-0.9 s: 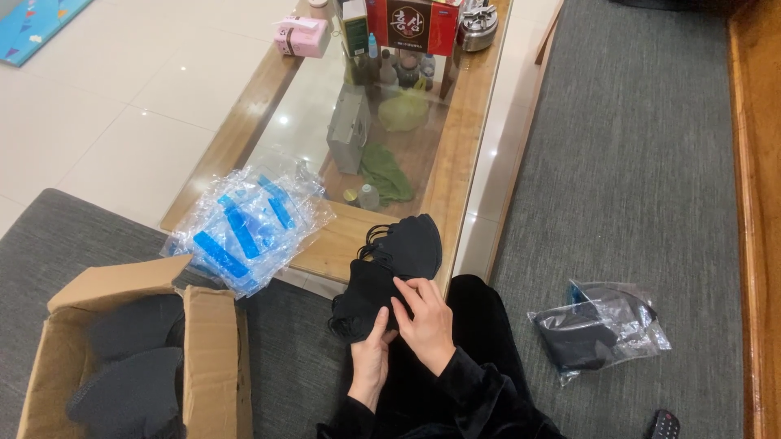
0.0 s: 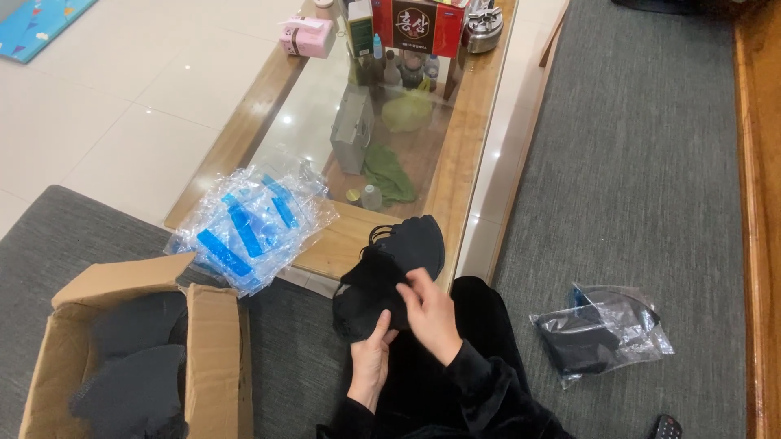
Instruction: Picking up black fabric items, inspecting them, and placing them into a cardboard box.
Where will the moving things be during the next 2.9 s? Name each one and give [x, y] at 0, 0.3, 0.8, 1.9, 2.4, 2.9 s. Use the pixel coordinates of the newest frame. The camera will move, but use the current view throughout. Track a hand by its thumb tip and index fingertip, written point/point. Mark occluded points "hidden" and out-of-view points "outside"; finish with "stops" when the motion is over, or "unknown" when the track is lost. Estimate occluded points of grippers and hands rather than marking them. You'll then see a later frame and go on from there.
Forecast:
single black face mask: [382, 276] [400, 254] stops
left hand: [386, 317]/[383, 304] [359, 317]/[366, 308] [368, 316]/[370, 304] [377, 318]/[368, 302] stops
right hand: [404, 289]/[408, 281] [415, 264]/[422, 263] [408, 272]/[411, 254] [388, 301]/[388, 290] [393, 297]/[391, 276] [391, 298]/[390, 276]

